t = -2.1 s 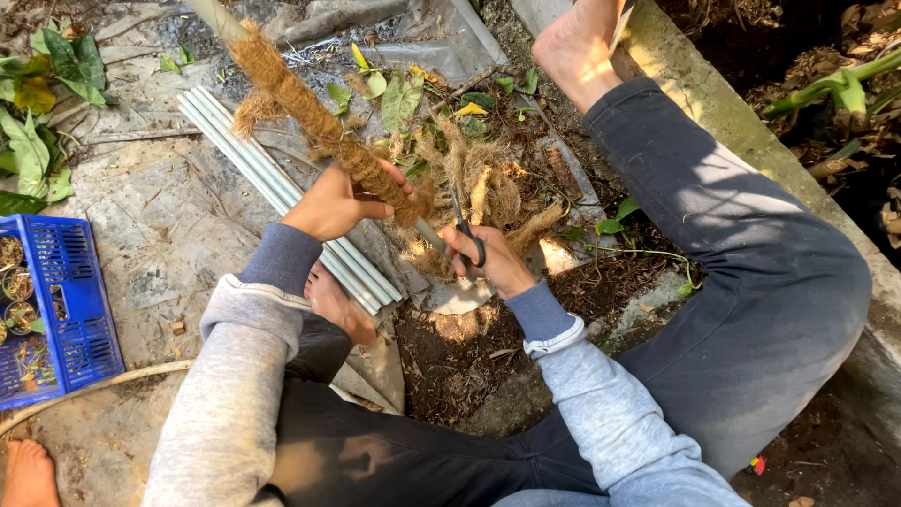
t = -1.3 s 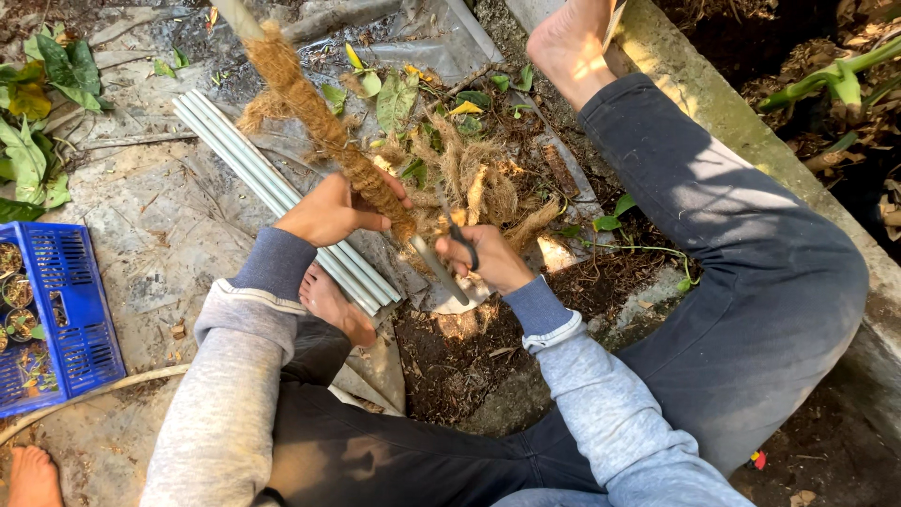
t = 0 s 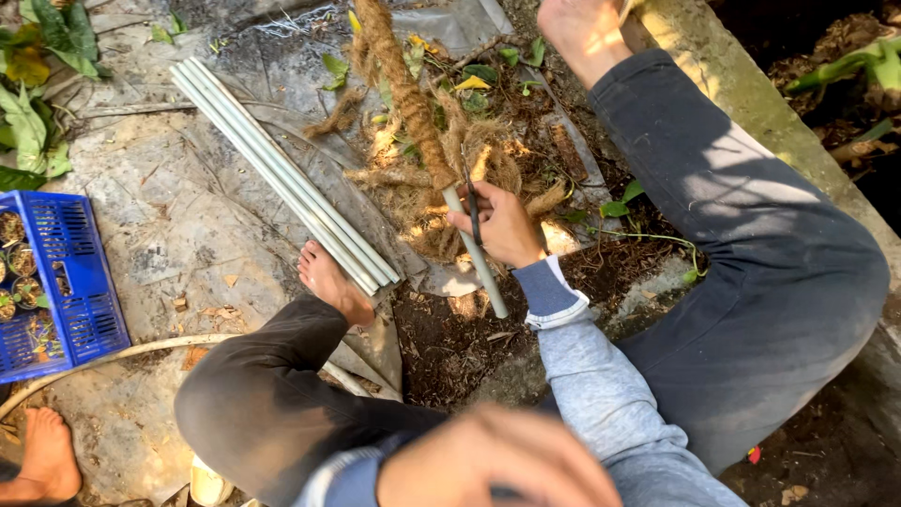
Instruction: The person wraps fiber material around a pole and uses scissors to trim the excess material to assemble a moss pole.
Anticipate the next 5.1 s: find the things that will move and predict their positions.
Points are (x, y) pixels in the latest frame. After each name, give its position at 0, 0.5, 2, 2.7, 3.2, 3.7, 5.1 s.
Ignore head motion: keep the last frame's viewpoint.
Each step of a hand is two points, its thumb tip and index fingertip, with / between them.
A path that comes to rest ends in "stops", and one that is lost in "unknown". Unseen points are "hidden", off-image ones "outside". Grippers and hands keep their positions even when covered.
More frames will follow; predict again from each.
fiber-wrapped pole: (411, 106) (404, 106) (353, 95) (327, 98) (334, 101) (343, 103) (364, 112)
black-handled scissors: (472, 208) (473, 213) (472, 217) (425, 237) (431, 238) stops
right hand: (451, 217)/(457, 203) (448, 225)/(451, 206) (439, 241)/(446, 211) (403, 267)/(443, 247) (407, 263)/(447, 246) (418, 256)/(444, 248) (409, 266)/(442, 251)

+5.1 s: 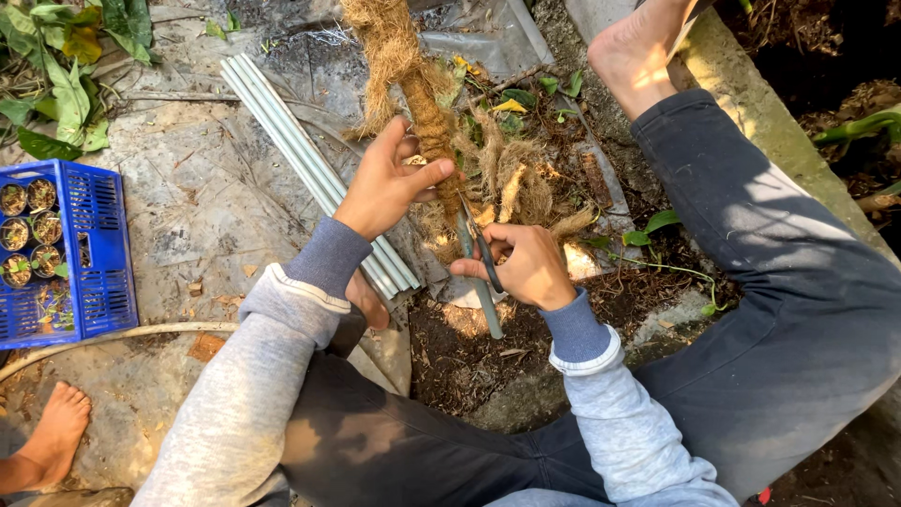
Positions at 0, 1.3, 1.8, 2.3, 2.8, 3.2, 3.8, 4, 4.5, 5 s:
fiber-wrapped pole: (427, 115) (512, 231) (506, 232) (500, 233) (436, 98) (445, 112) stops
black-handled scissors: (481, 246) hidden hidden (516, 231) (494, 236) (499, 234) (496, 238) (500, 236) (498, 237) (501, 229)
right hand: (452, 271)/(483, 260) (458, 243)/(467, 234) unknown

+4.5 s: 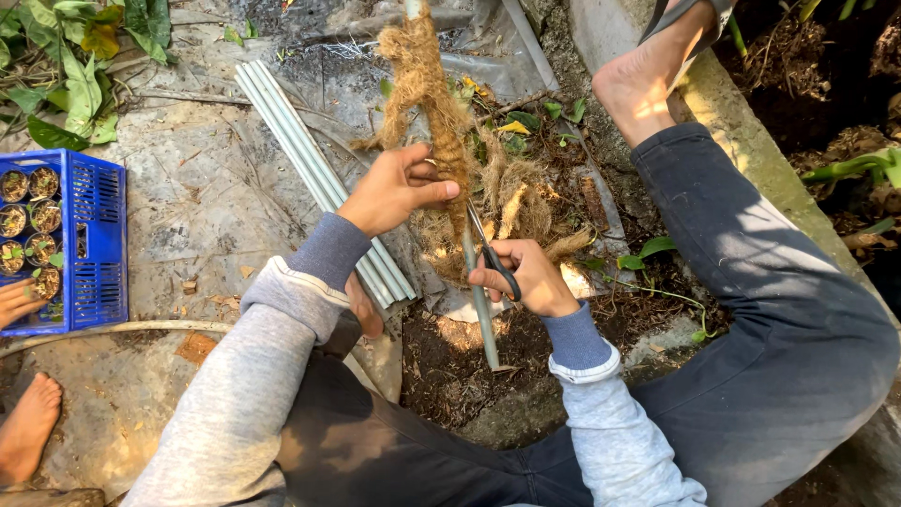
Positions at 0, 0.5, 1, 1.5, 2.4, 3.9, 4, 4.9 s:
fiber-wrapped pole: (443, 134) (446, 134) (453, 138) (454, 134) (460, 138) (455, 140) (454, 137) (461, 145)
left hand: (452, 186)/(443, 173) (454, 185)/(442, 175) (459, 190)/(449, 181) (459, 191)/(453, 176) (462, 205)/(454, 187) (459, 203)/(460, 187) (458, 200)/(454, 190) (465, 204)/(459, 192)
right hand: (472, 276)/(477, 277) (482, 267)/(482, 275) (473, 276)/(480, 280) (485, 269)/(485, 279) (510, 266)/(493, 288) (473, 272)/(472, 285) (466, 274)/(472, 283) (465, 274)/(475, 280)

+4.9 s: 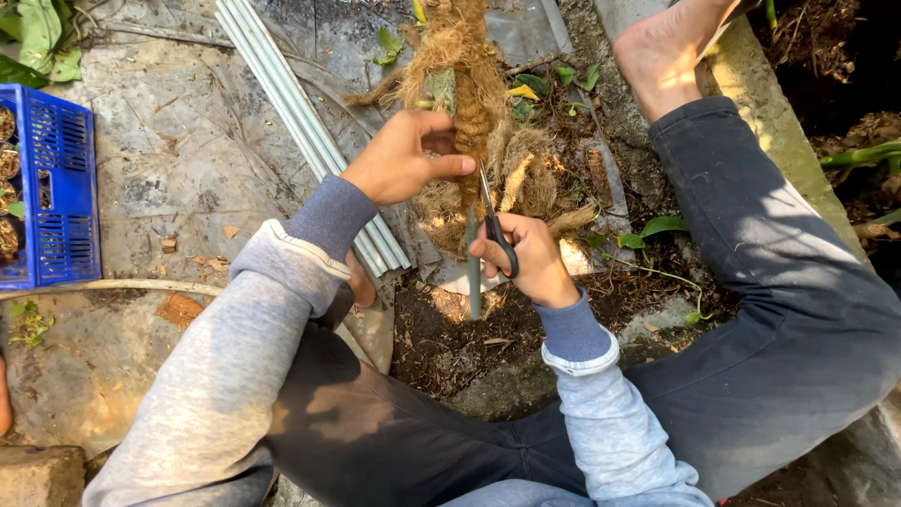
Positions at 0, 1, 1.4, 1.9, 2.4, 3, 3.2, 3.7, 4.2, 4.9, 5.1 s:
fiber-wrapped pole: (469, 101) (480, 123) (475, 124) (438, 100) (452, 110) (431, 100) (426, 101) (431, 99) (440, 102) stops
black-handled scissors: (493, 225) (527, 211) (535, 197) (489, 227) (500, 222) (490, 222) (489, 221) (495, 217) (485, 225) stops
left hand: (472, 169)/(465, 155) (492, 186)/(483, 173) (487, 185)/(477, 179) (464, 145)/(435, 139) (479, 171)/(475, 141) (472, 157)/(469, 118) (469, 157)/(470, 114) (458, 162)/(462, 111) (457, 157)/(466, 118) (474, 152)/(462, 128) (475, 152)/(454, 131)
right hand: (469, 245)/(478, 251) (494, 215)/(506, 197) (498, 207)/(512, 197) (472, 239)/(465, 252) (483, 228)/(476, 251) (468, 231)/(472, 255) (472, 228)/(471, 252) (486, 225)/(480, 252) (465, 233)/(475, 259) (458, 235)/(467, 259) (466, 228)/(468, 254)

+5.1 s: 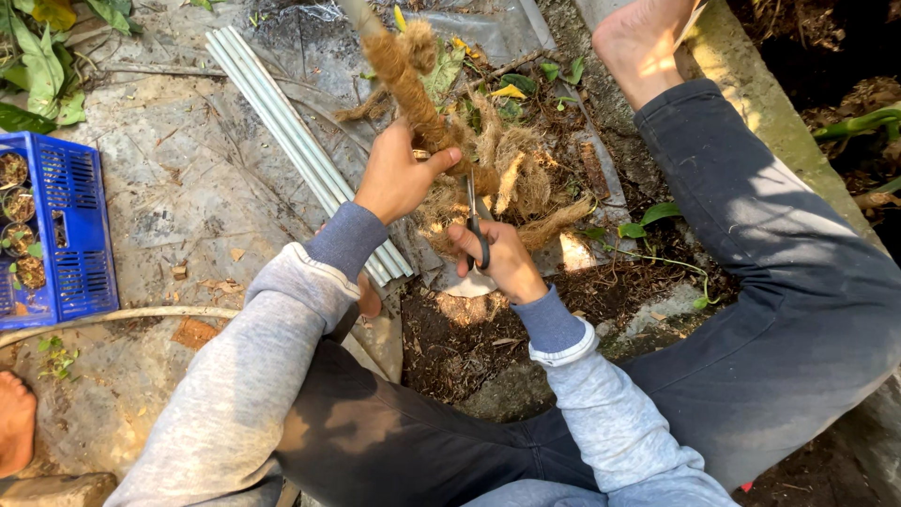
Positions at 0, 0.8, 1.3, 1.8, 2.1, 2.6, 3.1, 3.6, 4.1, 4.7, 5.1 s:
fiber-wrapped pole: (422, 115) (425, 101) (425, 110) (421, 114) (425, 119) (417, 110) (423, 114) (435, 107) (421, 100) (477, 123) (493, 140)
black-handled scissors: (474, 225) (473, 223) (480, 218) (471, 220) (479, 225) (473, 227) (474, 222) (484, 227) (496, 224) (525, 168) (518, 173)
left hand: (458, 155)/(437, 136) (444, 151)/(437, 113) (450, 159)/(454, 111) (449, 155)/(443, 116) (456, 165)/(451, 127) (444, 154)/(424, 130) (438, 161)/(435, 141) (458, 171)/(443, 158) (444, 145)/(436, 112) (487, 126)/(471, 80) (506, 128)/(495, 87)
right hand: (455, 230)/(460, 255) (464, 229)/(459, 252) (485, 212)/(463, 240) (465, 223)/(454, 250) (475, 219)/(460, 249) (462, 227)/(452, 256) (469, 219)/(449, 247) (478, 214)/(459, 240) (495, 216)/(470, 240) (481, 130)/(489, 139) (479, 145)/(491, 145)

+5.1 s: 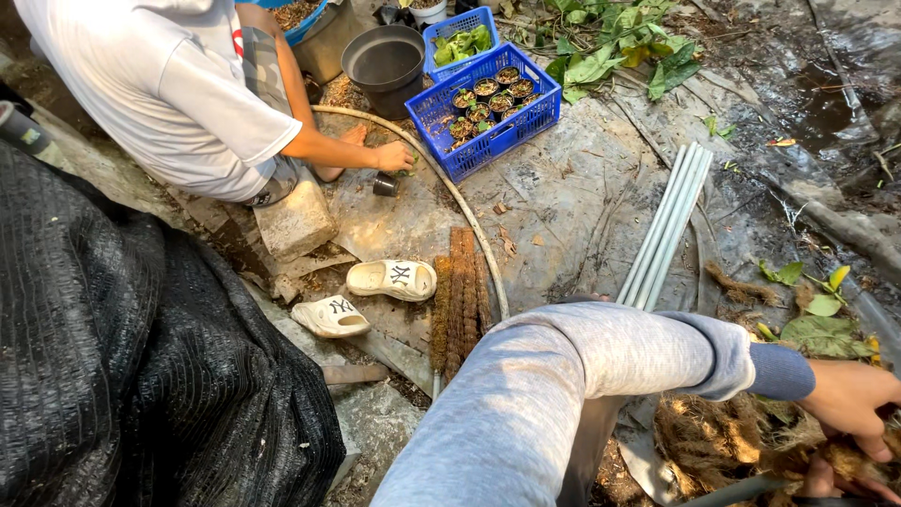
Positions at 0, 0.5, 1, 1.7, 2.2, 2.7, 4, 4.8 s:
fiber-wrapped pole: (856, 453) (872, 397) (894, 405) outside outside (879, 339) (858, 396) (848, 378)
black-handled scissors: (835, 497) (820, 488) (827, 504) outside outside outside (768, 496) (764, 498)
left hand: (895, 465)/outside (886, 413)/(898, 377) (876, 451)/(895, 398) (886, 439)/(878, 394) outside/(864, 413) (882, 390)/(881, 340) outside outside
right hand: (834, 438)/(842, 452) (780, 452)/(810, 461) (793, 438)/(828, 449) (817, 493)/outside (791, 473)/(849, 503) outside (742, 474)/(771, 482) (733, 474)/(767, 480)

